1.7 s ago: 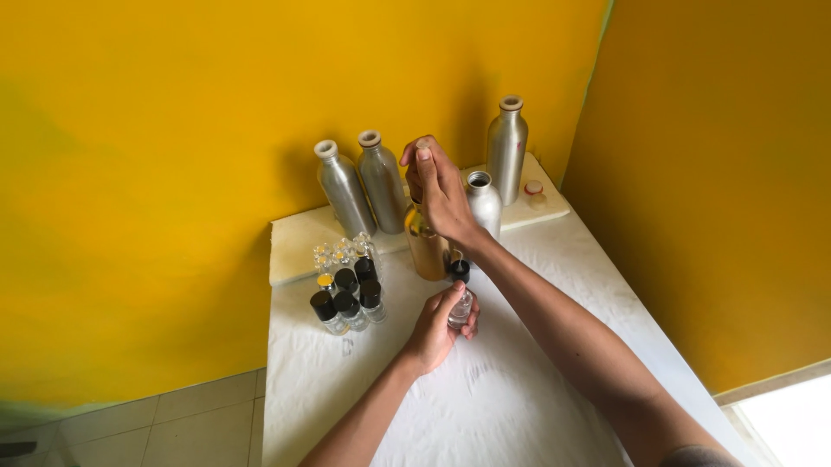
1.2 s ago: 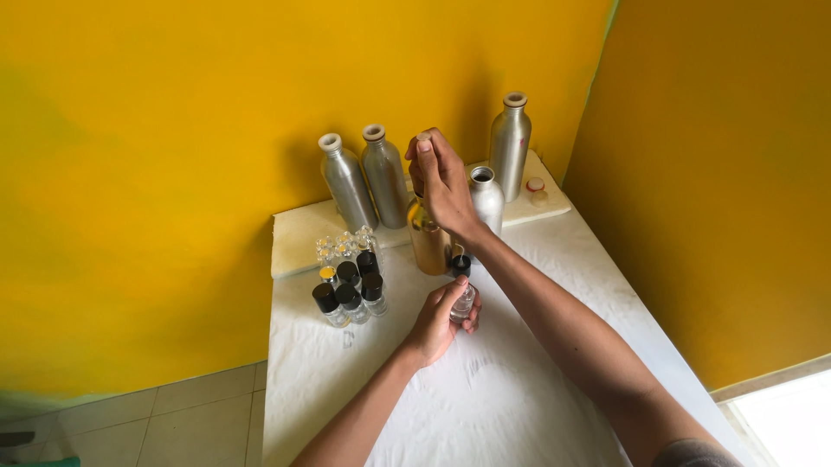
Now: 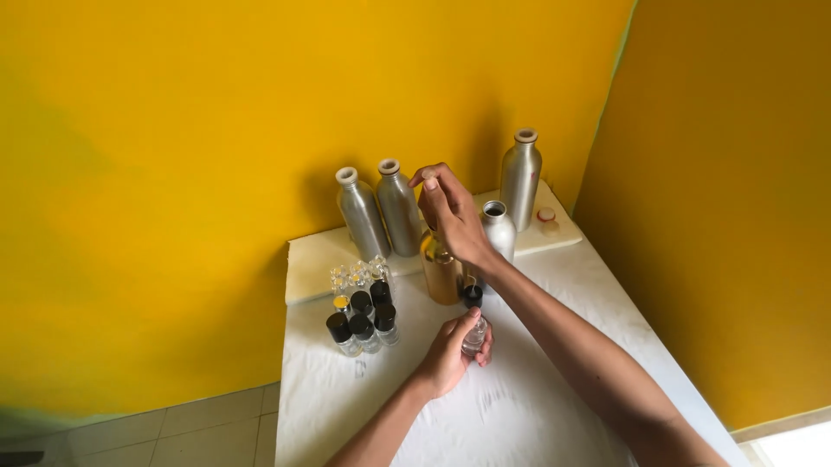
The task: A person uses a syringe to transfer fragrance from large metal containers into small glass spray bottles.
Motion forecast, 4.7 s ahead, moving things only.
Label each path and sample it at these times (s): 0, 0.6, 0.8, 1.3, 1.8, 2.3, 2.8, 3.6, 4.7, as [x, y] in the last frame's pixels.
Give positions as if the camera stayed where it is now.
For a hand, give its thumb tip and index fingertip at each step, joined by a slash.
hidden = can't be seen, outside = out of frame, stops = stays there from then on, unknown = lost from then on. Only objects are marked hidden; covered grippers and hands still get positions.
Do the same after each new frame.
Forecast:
clear plastic syringe: [432, 205] [447, 183] [458, 182] [485, 204] [516, 227] [496, 253] [488, 268] [483, 275] [473, 270]
left hand: [476, 312]/[484, 340] [480, 313]/[491, 339] [480, 313]/[490, 338] [460, 305]/[481, 333] [457, 306]/[479, 335] [464, 313]/[481, 336] stops
right hand: [430, 180]/[411, 186] [448, 174]/[436, 161] [455, 194]/[455, 152] [483, 190]/[477, 155] [554, 177]/[532, 231] [523, 197]/[510, 255] [502, 221]/[500, 266] [493, 231]/[493, 269] [481, 231]/[458, 241]

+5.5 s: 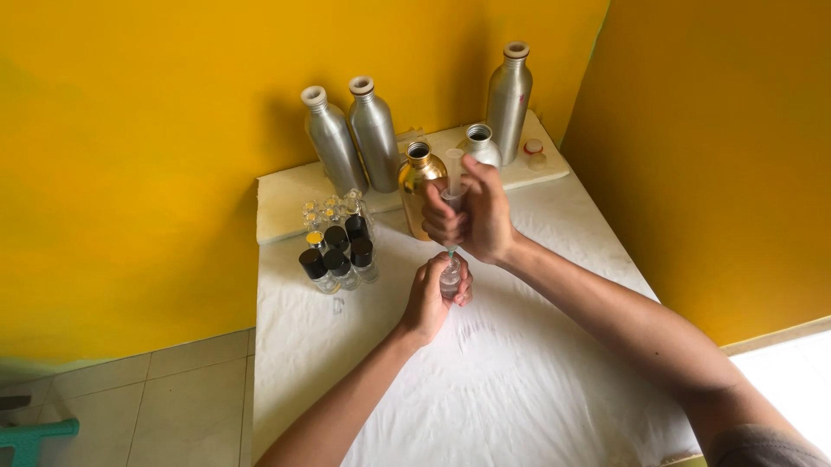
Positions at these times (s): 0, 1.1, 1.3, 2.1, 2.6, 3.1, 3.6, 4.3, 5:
clear plastic syringe: [452, 205] [439, 207] [453, 164] [418, 122] [416, 122] [417, 123] [416, 121] [417, 121] [422, 110]
right hand: [474, 155]/[448, 212] [437, 165]/[406, 170] [454, 107]/[419, 112] [417, 114]/[397, 116] [417, 94]/[392, 111] [421, 91]/[395, 102] [420, 90]/[393, 99] [420, 90]/[392, 95] [433, 80]/[404, 85]

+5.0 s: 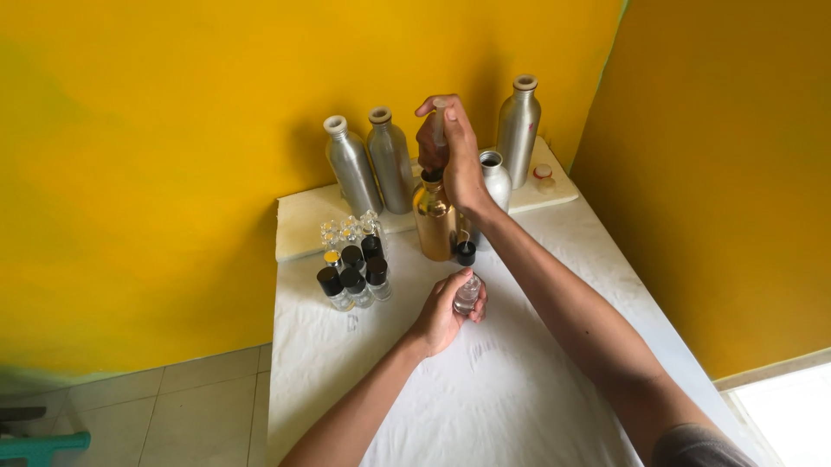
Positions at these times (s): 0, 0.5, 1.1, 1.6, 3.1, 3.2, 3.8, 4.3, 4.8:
clear plastic syringe: [439, 135] [464, 110] [498, 209] [508, 218] [497, 230] [487, 228] [475, 228] [470, 237] [476, 238]
right hand: [451, 109]/[423, 112] [465, 118]/[443, 88] [540, 159]/[510, 216] [548, 159]/[524, 222] [515, 182]/[509, 227] [505, 179]/[490, 227] [483, 192]/[449, 181] [476, 195]/[453, 207] [487, 196]/[466, 204]

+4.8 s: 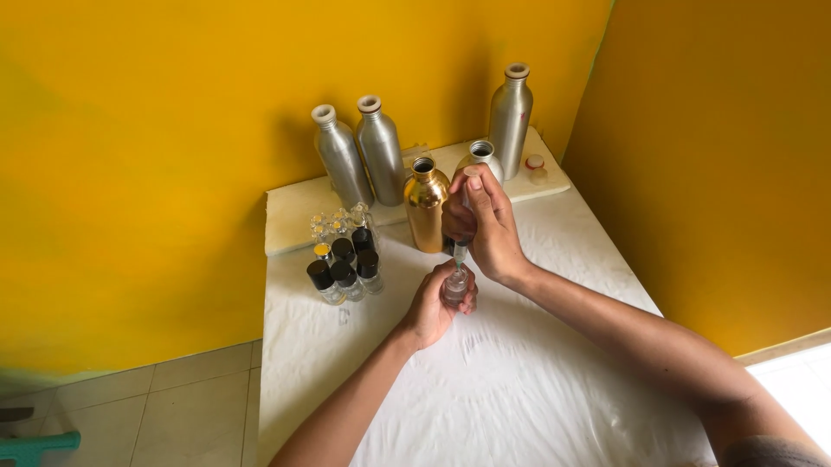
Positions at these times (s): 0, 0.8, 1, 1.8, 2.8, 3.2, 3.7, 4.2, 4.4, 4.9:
clear plastic syringe: [464, 222] [474, 213] [475, 213] [468, 226] [487, 210] [474, 191] [477, 190] [474, 195] [470, 201] [477, 191]
left hand: [453, 258]/[469, 284] [459, 264]/[473, 283] [460, 265]/[472, 284] [457, 268]/[469, 284] [457, 268]/[469, 283] [462, 268]/[466, 260] [451, 265]/[480, 261] [456, 265]/[479, 266] [453, 263]/[476, 265] [454, 260]/[475, 272]
right hand: [475, 178]/[454, 188] [489, 166]/[467, 170] [491, 168]/[466, 170] [506, 159]/[468, 230] [508, 155]/[502, 202] [490, 160]/[460, 162] [493, 148]/[464, 138] [492, 149]/[463, 155] [489, 152]/[463, 165] [491, 153]/[473, 168]

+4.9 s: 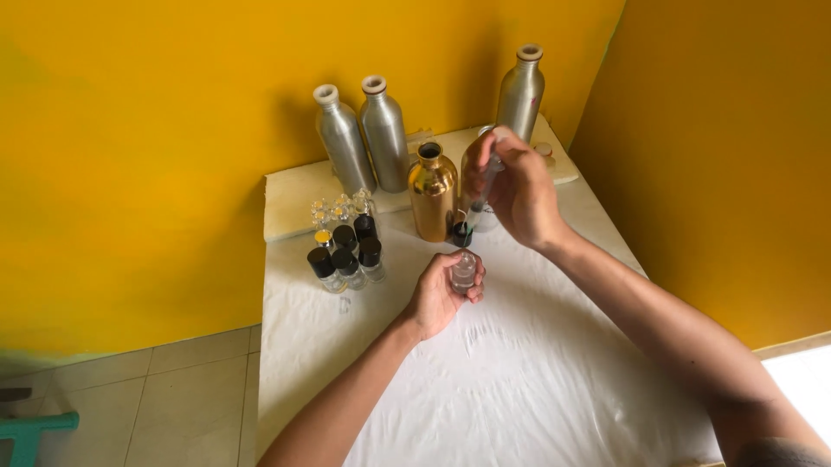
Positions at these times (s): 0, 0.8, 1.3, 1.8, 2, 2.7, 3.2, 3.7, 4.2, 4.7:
clear plastic syringe: [484, 183] [429, 107] [427, 120] stops
left hand: [458, 253]/[479, 266] [458, 256]/[476, 273] [456, 250]/[478, 266] [456, 255]/[472, 271] [457, 254]/[473, 269] [457, 252]/[473, 267] [456, 254]/[472, 264] stops
right hand: [499, 144]/[481, 159] [432, 99]/[417, 103] [436, 99]/[405, 114] [421, 98]/[406, 121] [422, 95]/[402, 111] [420, 91]/[401, 102] stops

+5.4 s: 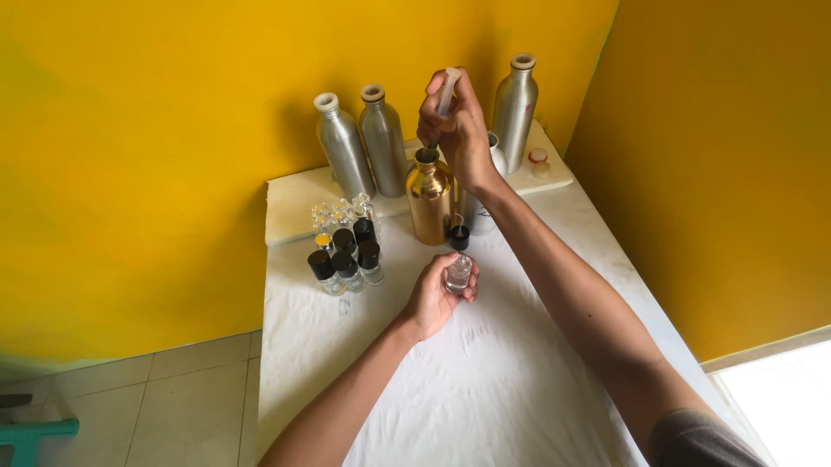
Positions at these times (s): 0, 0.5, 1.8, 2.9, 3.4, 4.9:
clear plastic syringe: [440, 112] [471, 79] [483, 202] [478, 207] [493, 204] [488, 207]
right hand: [447, 125]/[433, 93] [467, 92]/[454, 44] [536, 138]/[501, 205] [501, 148]/[494, 214] [519, 146]/[509, 201] [505, 156]/[504, 201]

